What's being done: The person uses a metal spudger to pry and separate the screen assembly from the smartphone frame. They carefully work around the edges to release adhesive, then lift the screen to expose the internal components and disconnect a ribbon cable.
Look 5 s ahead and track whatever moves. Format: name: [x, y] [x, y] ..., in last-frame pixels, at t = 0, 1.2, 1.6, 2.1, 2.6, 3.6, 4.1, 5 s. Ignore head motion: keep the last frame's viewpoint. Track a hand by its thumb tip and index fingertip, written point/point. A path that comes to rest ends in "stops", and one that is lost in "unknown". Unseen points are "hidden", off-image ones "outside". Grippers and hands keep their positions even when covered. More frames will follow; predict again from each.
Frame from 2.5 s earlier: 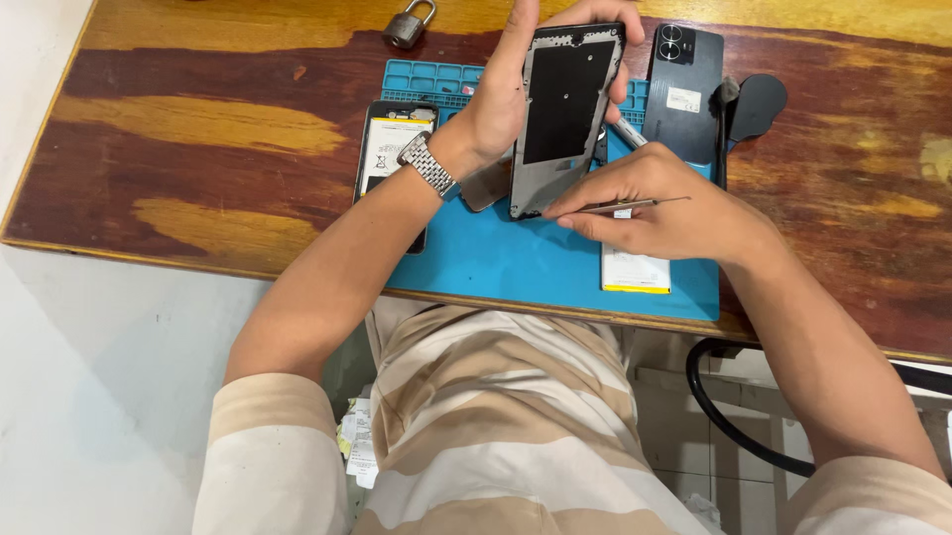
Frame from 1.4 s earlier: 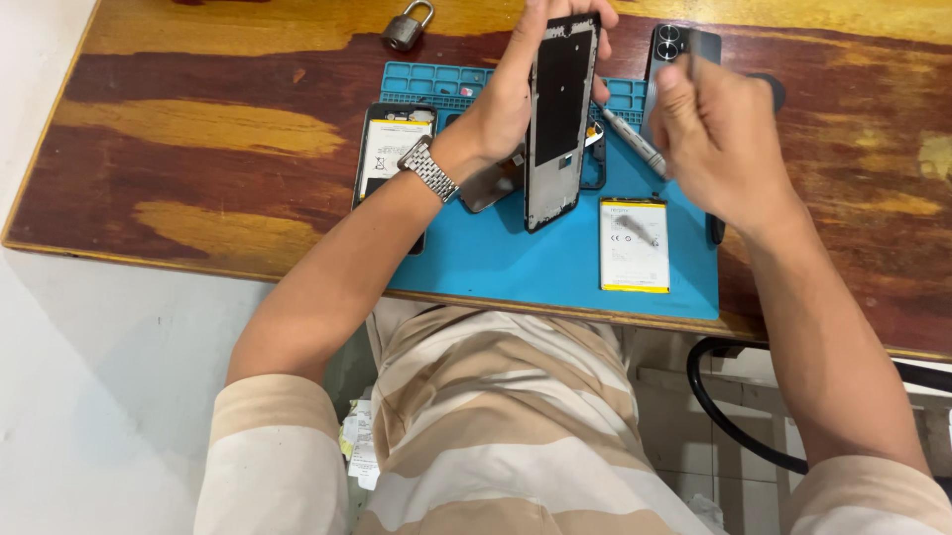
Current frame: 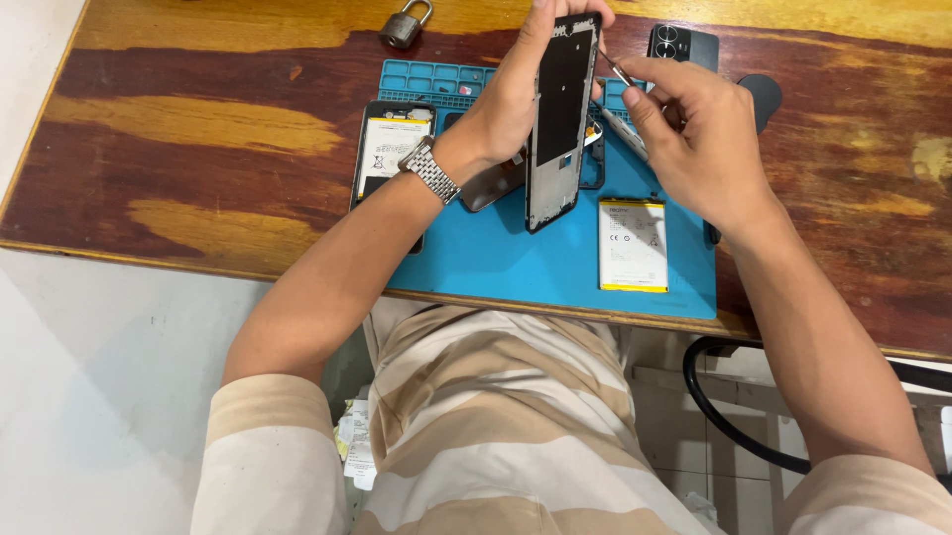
black and silver smartphone frame: [562, 122] [546, 82] [547, 82] [549, 83] [555, 92] [550, 115] [551, 129] [552, 131]
metal spudger: [628, 80] [602, 88] [604, 87] [604, 88] [609, 89] [657, 72] [690, 60] [672, 62]
left hand: [531, 7]/[603, 31] [519, 18]/outside [492, 6]/outside [499, 13]/outside [498, 8]/[553, 5] outside/[587, 19] [536, 10]/[577, 36] [537, 17]/[579, 28]
right hand: [627, 94]/[619, 65] [611, 102]/[598, 85] [611, 100]/[602, 83] [611, 101]/[600, 84] [611, 101]/[604, 85] [635, 80]/[634, 95] [697, 52]/[709, 57] [673, 61]/[683, 57]

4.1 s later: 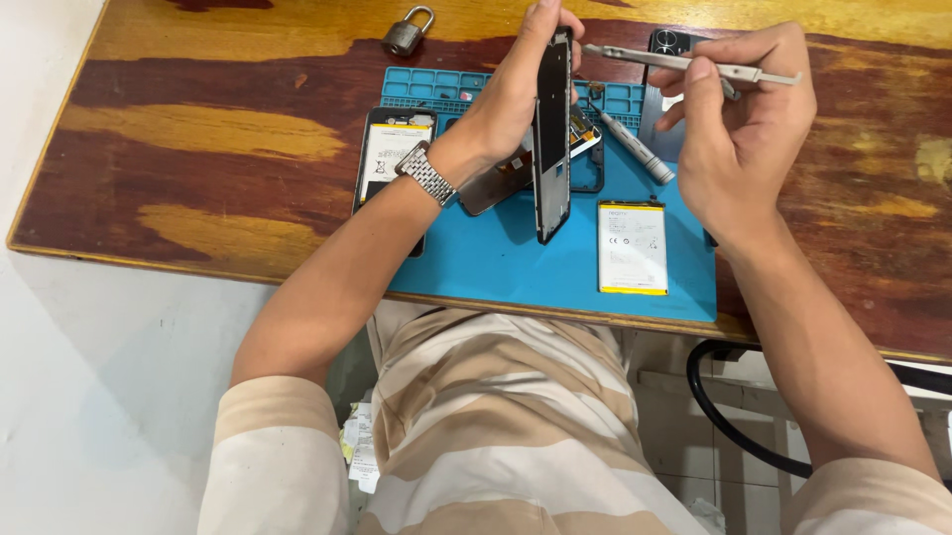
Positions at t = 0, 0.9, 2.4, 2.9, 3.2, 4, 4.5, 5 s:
metal spudger: [690, 64] [672, 66] [671, 98] [666, 113] [668, 121] [681, 116] stops
left hand: [537, 17]/[578, 42] [538, 23]/[580, 34] [547, 31]/[589, 15] [540, 26]/[586, 30] [544, 27]/[588, 47] [543, 26]/[590, 34] [552, 24]/[588, 32] [554, 28]/[591, 37]
right hand: [697, 56]/[709, 61] [673, 65]/[683, 62] [659, 86]/[640, 70] [656, 93]/[628, 84] [649, 102]/[625, 95] [669, 96]/[637, 103] [672, 96]/[640, 102] [672, 96]/[644, 100]

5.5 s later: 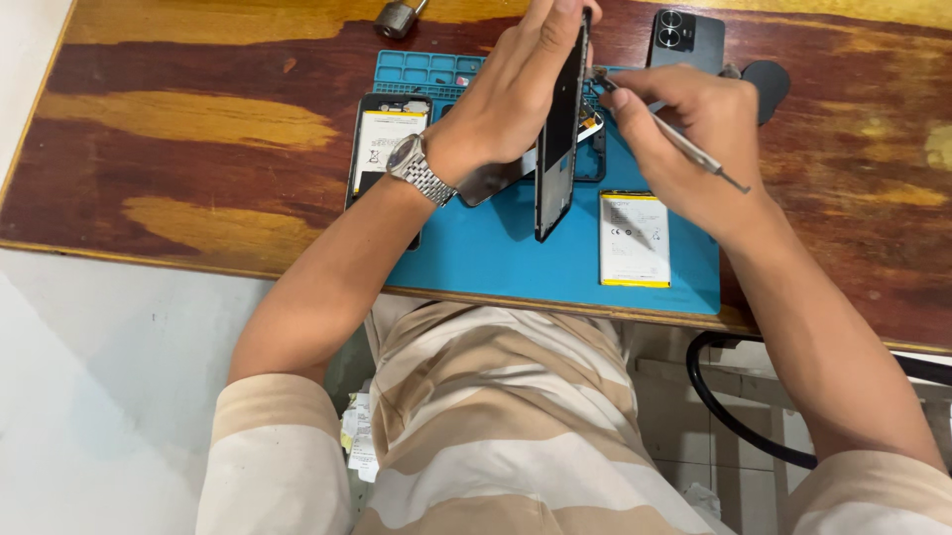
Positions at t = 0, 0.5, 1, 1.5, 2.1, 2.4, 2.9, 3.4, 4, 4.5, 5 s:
metal spudger: [671, 132] [669, 139] [668, 139] [654, 141] [650, 146] [654, 146] [647, 153] [648, 154] [653, 153] [653, 158] [658, 162]
left hand: [552, 11]/[592, 25] [555, 10]/[587, 22] [559, 4]/[592, 10] outside/[578, 26] stops
right hand: [619, 91]/[613, 85] [626, 93]/[593, 81] [629, 95]/[593, 73] [616, 96]/[589, 72] [610, 104]/[590, 89] [614, 105]/[593, 88] [600, 112]/[583, 95] [601, 124]/[585, 113] [603, 123]/[586, 111] [606, 129]/[586, 118] [608, 141]/[589, 135]

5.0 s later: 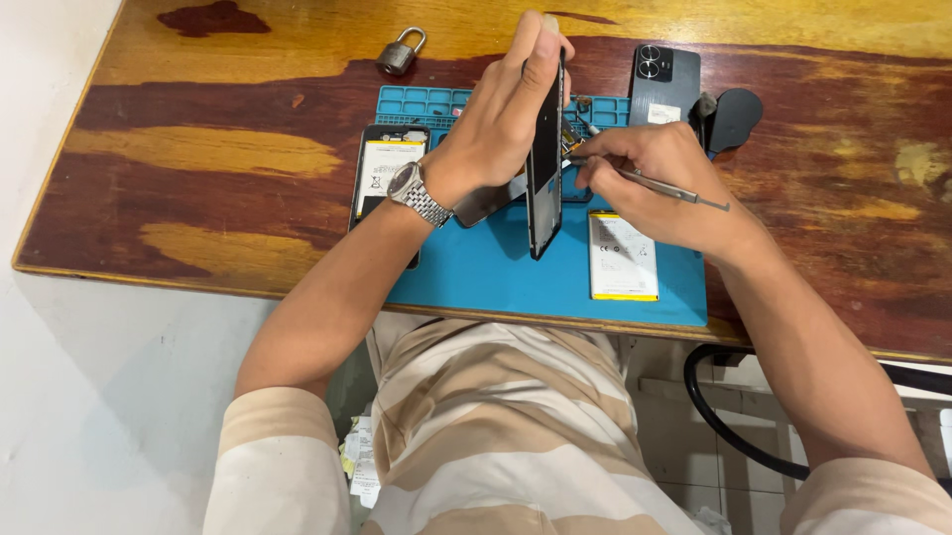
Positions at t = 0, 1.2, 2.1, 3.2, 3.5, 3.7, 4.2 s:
black and silver smartphone frame: [546, 155] [540, 152] [543, 129] [553, 163] stops
metal spudger: [647, 183] [639, 197] [700, 141] [654, 149] [655, 149] [659, 148] [677, 145]
left hand: [534, 43]/[562, 56] [527, 41]/[551, 47] outside/[584, 37] [541, 38]/[636, 88] [550, 41]/[635, 93] [554, 38]/[642, 96] [556, 37]/[648, 96]
right hand: [598, 164]/[581, 160] [586, 209]/[573, 207] [609, 126]/[622, 145] [627, 127]/[598, 105] [630, 131]/[603, 103] [633, 131]/[605, 101] [648, 122]/[621, 112]

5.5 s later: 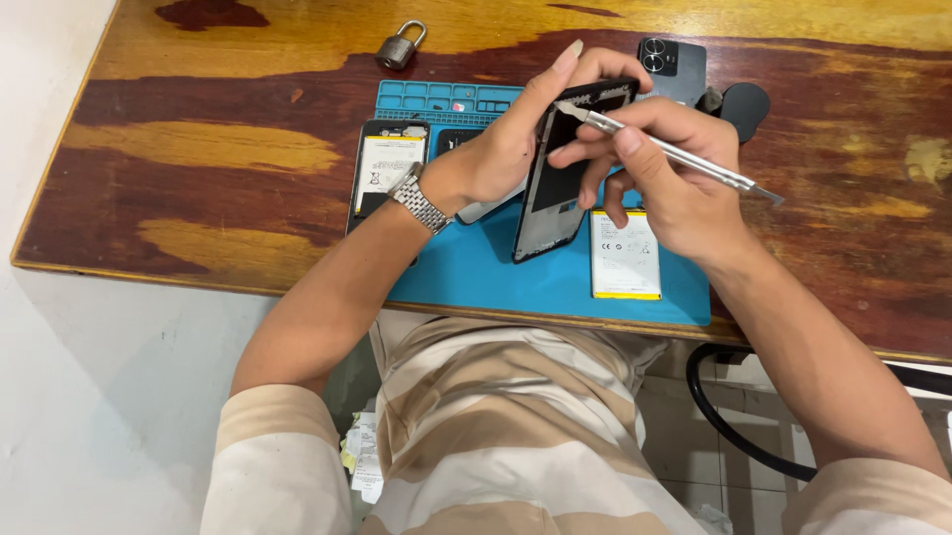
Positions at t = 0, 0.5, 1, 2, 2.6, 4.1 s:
black and silver smartphone frame: [567, 169] [560, 165] [555, 160] [530, 154] [531, 153] [547, 157]
metal spudger: [669, 150] [648, 183] [627, 207] [596, 221] [593, 229] [630, 216]
left hand: [561, 54]/[641, 96] [558, 58]/[616, 92] [546, 53]/[602, 90] [509, 44]/[573, 79] [507, 42]/[575, 78] [531, 45]/[584, 81]
right hand: [625, 131]/[594, 137] [585, 170]/[566, 182] [558, 203]/[555, 212] [531, 221]/[536, 222] [528, 238]/[536, 237] [557, 222]/[565, 231]

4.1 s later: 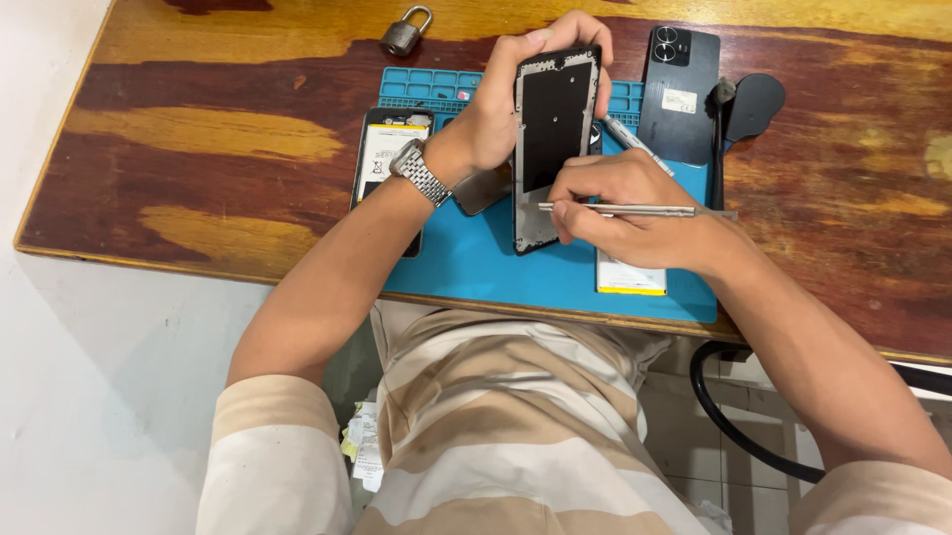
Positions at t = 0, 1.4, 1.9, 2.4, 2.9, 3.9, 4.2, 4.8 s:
black and silver smartphone frame: [553, 149] [547, 147] [540, 149] [526, 154] [522, 157] [523, 154] [533, 165] [536, 168]
metal spudger: [637, 210] [664, 175] [657, 176] [636, 186] [625, 193] [603, 224] [648, 194] [640, 188]
left hand: [539, 32]/[593, 70] [547, 11]/[564, 61] [543, 8]/[549, 66] [532, 7]/[543, 63] [526, 7]/[539, 66] [528, 5]/[547, 63] [555, 34]/[570, 71] [567, 37]/[571, 77]
right hand: [562, 215]/[570, 224] [595, 190]/[585, 198] [592, 191]/[580, 206] [571, 204]/[565, 221] [563, 207]/[558, 227] [555, 258]/[545, 264] [576, 211]/[573, 230] [574, 198]/[579, 222]

